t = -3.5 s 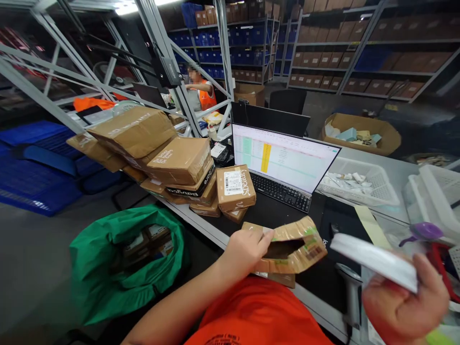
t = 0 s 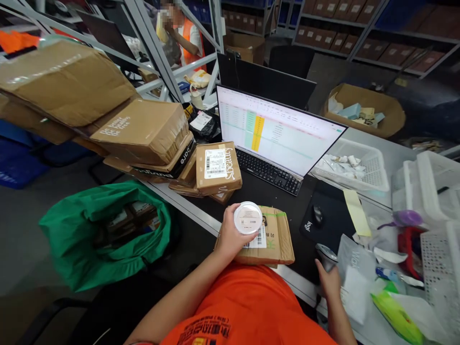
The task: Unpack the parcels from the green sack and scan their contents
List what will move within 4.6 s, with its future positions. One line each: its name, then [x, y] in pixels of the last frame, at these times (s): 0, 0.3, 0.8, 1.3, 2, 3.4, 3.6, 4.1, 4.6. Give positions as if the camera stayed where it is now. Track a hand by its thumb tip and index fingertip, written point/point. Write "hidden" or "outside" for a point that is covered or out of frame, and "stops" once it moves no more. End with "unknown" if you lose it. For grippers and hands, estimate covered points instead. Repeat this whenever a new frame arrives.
round white jar: [248, 218] [253, 222] [254, 222] [251, 225] [242, 238] [237, 232] [237, 233] [241, 229] [246, 229]
white jar lid with lettering: hidden hidden hidden hidden [243, 239] [271, 239] [261, 239] [257, 248] [254, 259]
grey barcode scanner: [326, 259] [323, 255] [313, 250] [312, 244] stops
left hand: [255, 231]/[239, 205] [254, 232]/[248, 210] [254, 234]/[250, 212] [258, 239]/[246, 213] [233, 218]/[251, 222] [223, 214]/[246, 216] [225, 213]/[245, 217] [230, 213]/[246, 215] [237, 213]/[253, 218]
right hand: [318, 258]/[326, 260] [312, 256]/[310, 256] [303, 255]/[300, 255] [311, 239]/[322, 237] [243, 245]/[245, 219] [260, 248]/[271, 218] [251, 247]/[262, 219] [241, 248]/[238, 249] [259, 230]/[259, 233]

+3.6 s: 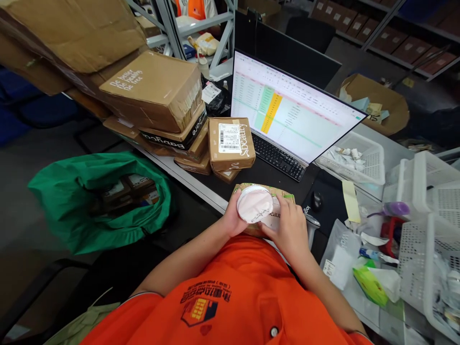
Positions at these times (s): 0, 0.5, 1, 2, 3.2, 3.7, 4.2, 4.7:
round white jar: [254, 204] [256, 202] [262, 203] [262, 208] [281, 216] [303, 229] [314, 210] outside
white jar lid with lettering: [273, 213] [272, 220] [270, 228] [277, 226] [287, 217] hidden hidden hidden
left hand: [244, 186]/[263, 191] [245, 187]/[262, 189] [252, 188]/[270, 193] [252, 193]/[266, 194] [288, 246]/[285, 196] [289, 236]/[309, 241] [286, 225]/[297, 195] [252, 206]/[240, 187]
right hand: [263, 219]/[277, 194] [259, 218]/[254, 219] [276, 203]/[274, 206] [265, 248]/[279, 200] [285, 231]/[288, 199] [319, 220]/[284, 214] [320, 217]/[320, 210] [422, 104]/[446, 94]

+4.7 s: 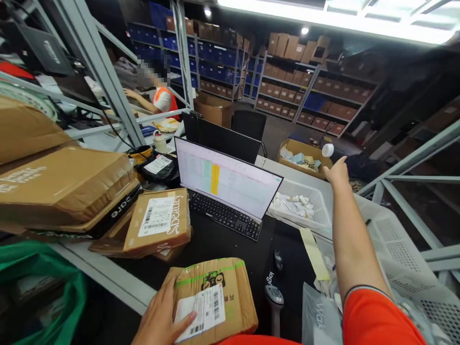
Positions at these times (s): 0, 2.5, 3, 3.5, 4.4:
flat Sbeauty box with red-printed tape: hidden hidden outside outside [175, 340]

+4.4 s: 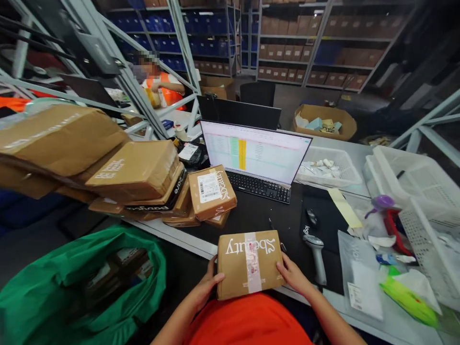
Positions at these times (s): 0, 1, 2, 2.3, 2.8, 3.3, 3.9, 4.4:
flat Sbeauty box with red-printed tape: [250, 263] [234, 246] [226, 238] stops
small Sbeauty box with white shipping label: [211, 192] [211, 191] [282, 277] [282, 273] [266, 258] [268, 263] stops
left hand: [221, 274]/[218, 255] [214, 273]/[216, 262] [226, 282]/[216, 254] [267, 294]/[268, 246] [260, 283]/[253, 250] [256, 304]/[261, 260] [255, 309]/[259, 262] [252, 304]/[258, 261]
right hand: [277, 261]/[271, 250] [222, 192]/[227, 186] [306, 283]/[286, 251] [306, 285]/[284, 254] [279, 210]/[277, 200] [272, 203]/[268, 196] [270, 201]/[269, 192] [269, 206]/[268, 196]

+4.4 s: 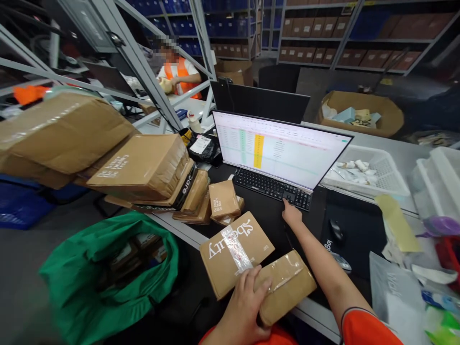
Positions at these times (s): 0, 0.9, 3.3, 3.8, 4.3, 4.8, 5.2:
grey barcode scanner: [341, 263] [333, 259] hidden [353, 294] stops
small Sbeauty box with white shipping label: [282, 287] [282, 282] [225, 267] [223, 254] [224, 253] [228, 248] [219, 256]
thin black utility knife: [290, 244] [290, 244] [290, 244] [290, 244] [290, 244] [287, 246] [282, 228]
left hand: [261, 331]/[271, 281] [269, 319]/[271, 276] [179, 279]/[212, 252] [229, 276]/[226, 246] [232, 281]/[221, 254] [233, 274]/[222, 257] [225, 279]/[212, 266]
right hand: [286, 211]/[284, 199] [334, 253]/[347, 244] unknown

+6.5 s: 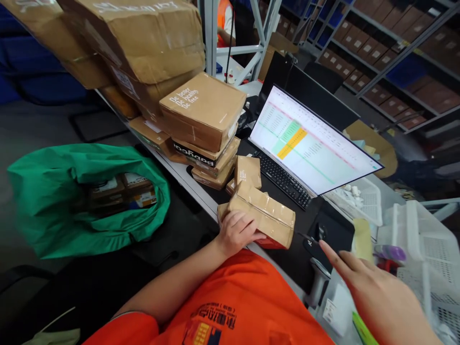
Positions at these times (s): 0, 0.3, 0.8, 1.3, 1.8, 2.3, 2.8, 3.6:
small Sbeauty box with white shipping label: [262, 217] [263, 214] [260, 218] [260, 221] [266, 211] [268, 210] [263, 205] [270, 212]
left hand: [267, 235]/[259, 223] [272, 233]/[266, 214] [272, 228]/[260, 223] [266, 258]/[261, 229] [282, 239]/[262, 227] [287, 241]/[275, 224] [278, 249]/[276, 235] [284, 268]/[275, 246]
right hand: [367, 278]/[329, 244] [315, 247]/[307, 242] [271, 212]/[271, 196] [276, 195]/[275, 196] [267, 188]/[271, 193] [269, 188]/[271, 191] [268, 187]/[271, 192] [270, 218]/[269, 217]

